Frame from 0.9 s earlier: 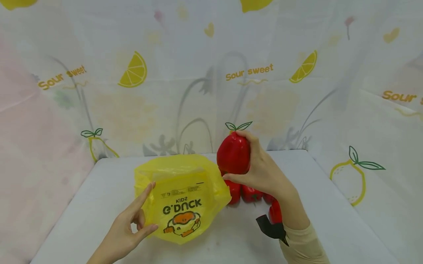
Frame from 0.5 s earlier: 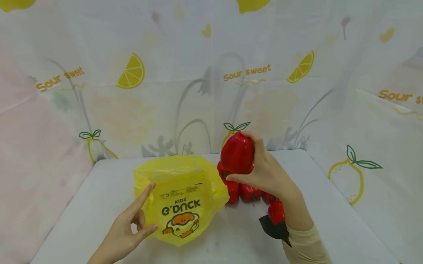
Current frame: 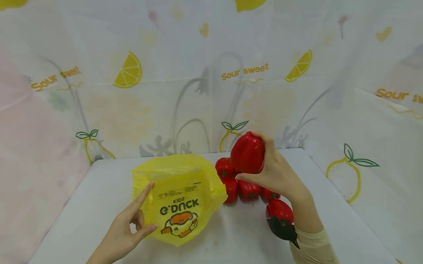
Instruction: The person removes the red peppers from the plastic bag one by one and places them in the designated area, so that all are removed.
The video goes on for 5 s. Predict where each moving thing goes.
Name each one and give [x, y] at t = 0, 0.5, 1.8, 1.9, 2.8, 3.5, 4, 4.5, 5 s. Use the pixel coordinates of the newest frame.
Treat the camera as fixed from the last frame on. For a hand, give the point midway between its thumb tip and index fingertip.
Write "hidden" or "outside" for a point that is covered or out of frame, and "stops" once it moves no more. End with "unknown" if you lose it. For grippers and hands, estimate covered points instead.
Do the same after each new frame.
red bell pepper: [248, 153] [256, 152] [262, 155] [263, 155] [271, 157] [278, 161] [279, 163] [273, 174] [269, 185]
right hand: [241, 156] [250, 155] [257, 157] [257, 157] [265, 159] [272, 162] [273, 164] [266, 175] [262, 185]

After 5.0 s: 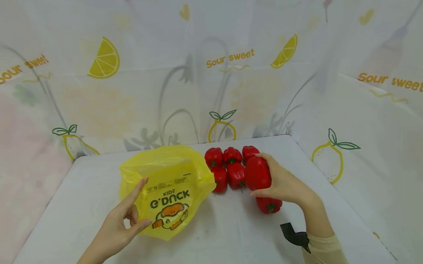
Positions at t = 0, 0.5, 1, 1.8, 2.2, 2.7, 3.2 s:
red bell pepper: [258, 174] [255, 179] [251, 192] [243, 204] stops
right hand: [251, 175] [248, 180] [243, 192] [236, 207] [237, 206] [238, 203] [239, 201]

